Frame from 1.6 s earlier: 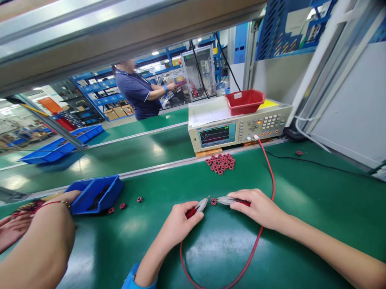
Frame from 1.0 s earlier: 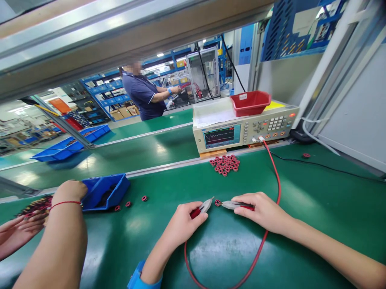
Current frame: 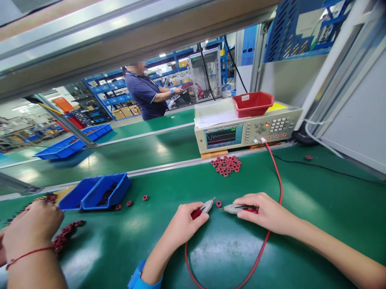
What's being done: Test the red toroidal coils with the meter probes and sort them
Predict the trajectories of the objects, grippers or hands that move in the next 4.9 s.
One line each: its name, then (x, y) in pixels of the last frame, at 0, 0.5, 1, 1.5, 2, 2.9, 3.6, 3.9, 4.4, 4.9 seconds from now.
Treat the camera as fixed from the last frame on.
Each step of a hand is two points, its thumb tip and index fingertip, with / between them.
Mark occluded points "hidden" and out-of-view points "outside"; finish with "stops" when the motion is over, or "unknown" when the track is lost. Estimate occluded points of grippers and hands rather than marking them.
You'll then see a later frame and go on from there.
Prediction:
grey test clip probe with red cable: (205, 208) (205, 208) (205, 207) (187, 213) (202, 205) (201, 201) (203, 203) (204, 202) stops
grey test clip probe with black cable: (234, 209) (232, 207) (232, 207) (233, 211) (236, 200) (235, 187) (227, 193) stops
red toroidal coil: (219, 204) (219, 204) (219, 204) (199, 205) (149, 195) stops
left hand: (208, 215)/(210, 216) (208, 214)/(209, 217) (207, 215)/(209, 218) (190, 220)/(190, 225) (206, 211)/(205, 209) (204, 206)/(204, 200) (204, 210)/(204, 201) (204, 209)/(204, 199) stops
right hand: (237, 214)/(231, 210) (235, 211)/(230, 207) (235, 212)/(231, 207) (239, 213)/(232, 213) (239, 202)/(236, 200) (237, 192)/(236, 188) (229, 197)/(228, 192) stops

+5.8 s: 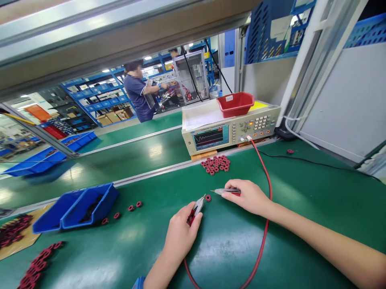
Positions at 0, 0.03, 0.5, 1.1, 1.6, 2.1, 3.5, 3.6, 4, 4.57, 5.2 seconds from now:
grey test clip probe with black cable: (224, 191) (224, 191) (223, 193) (223, 193) (222, 195) (221, 195) (217, 192) (217, 191) (217, 192) (222, 195) (221, 198)
right hand: (224, 193)/(227, 194) (224, 193)/(226, 194) (223, 195)/(224, 195) (223, 195)/(224, 196) (221, 198)/(222, 197) (221, 198)/(223, 198) (216, 195)/(216, 192) (216, 195)/(217, 191) (216, 195)/(217, 191) (222, 199)/(221, 196) (222, 200)/(220, 198)

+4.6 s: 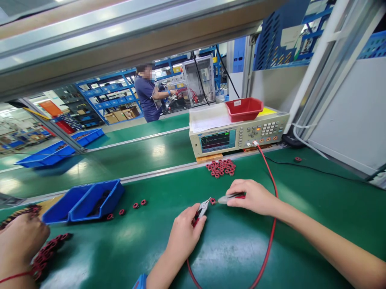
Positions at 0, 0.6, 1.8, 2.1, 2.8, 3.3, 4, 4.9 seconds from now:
grey test clip probe with red cable: (202, 210) (204, 211) (182, 206) (162, 189) (188, 196) (201, 207) stops
grey test clip probe with black cable: (227, 198) (226, 201) (225, 205) (224, 203) (249, 182) (233, 189) (222, 198) (222, 198)
red toroidal coil: (144, 201) (144, 201) (144, 201) (142, 204) (119, 224) stops
red toroidal coil: (212, 201) (213, 201) (114, 240) stops
red toroidal coil: hidden hidden hidden hidden hidden (224, 190) (219, 204) (219, 204)
left hand: (203, 217)/(204, 207) (205, 218)/(206, 207) (184, 212)/(183, 206) (168, 189)/(164, 184) (192, 201)/(192, 198) (206, 213)/(204, 208) (201, 214)/(200, 208) (202, 214)/(202, 207)
right hand: (227, 202)/(226, 200) (226, 204)/(224, 202) (226, 207)/(224, 206) (226, 206)/(224, 205) (246, 180)/(251, 185) (233, 191)/(233, 190) (222, 202)/(222, 197) (221, 201)/(222, 197)

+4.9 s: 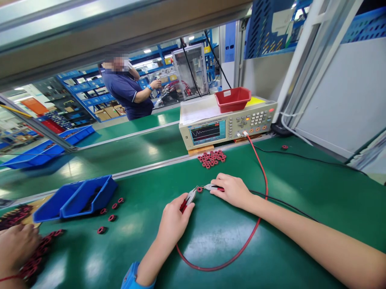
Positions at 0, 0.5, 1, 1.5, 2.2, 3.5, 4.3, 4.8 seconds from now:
grey test clip probe with black cable: (212, 187) (212, 187) (219, 183) (217, 188) (217, 188) (220, 183) (221, 186) (221, 186)
left hand: (192, 203)/(193, 197) (193, 203)/(193, 196) (198, 207)/(199, 201) stops
right hand: (211, 190)/(212, 187) (212, 190)/(212, 187) (219, 186)/(216, 182) (217, 191)/(214, 188) (217, 191)/(214, 188) (219, 185)/(218, 184) (221, 188)/(220, 188) (220, 188)/(220, 188)

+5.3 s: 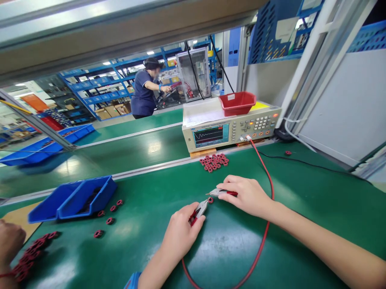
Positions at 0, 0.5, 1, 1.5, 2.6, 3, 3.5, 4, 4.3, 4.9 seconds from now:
right hand: (220, 194)/(216, 190) (219, 196)/(216, 192) (219, 196)/(216, 191) (219, 195)/(220, 192) (219, 199)/(219, 196) (220, 196)/(220, 194) (222, 198)/(222, 196) (218, 199)/(221, 198) (219, 196)/(224, 198) (220, 195)/(224, 198)

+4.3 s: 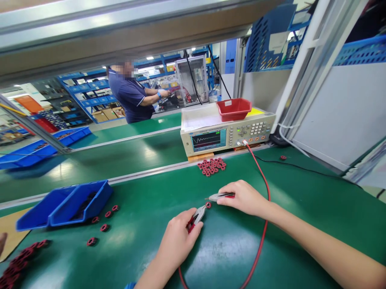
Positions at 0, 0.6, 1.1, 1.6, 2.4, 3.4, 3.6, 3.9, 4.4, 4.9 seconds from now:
grey test clip probe with black cable: (218, 197) (219, 196) (225, 196) (225, 196) (226, 196) (222, 198) (221, 199) (222, 200) (222, 199) (221, 204)
right hand: (217, 200)/(222, 203) (217, 200)/(222, 203) (224, 198)/(230, 204) (224, 200)/(229, 203) (224, 200)/(228, 202) (223, 203)/(222, 200) (222, 204)/(221, 201) (222, 205)/(221, 203) (222, 205)/(223, 205) (221, 208)/(221, 205)

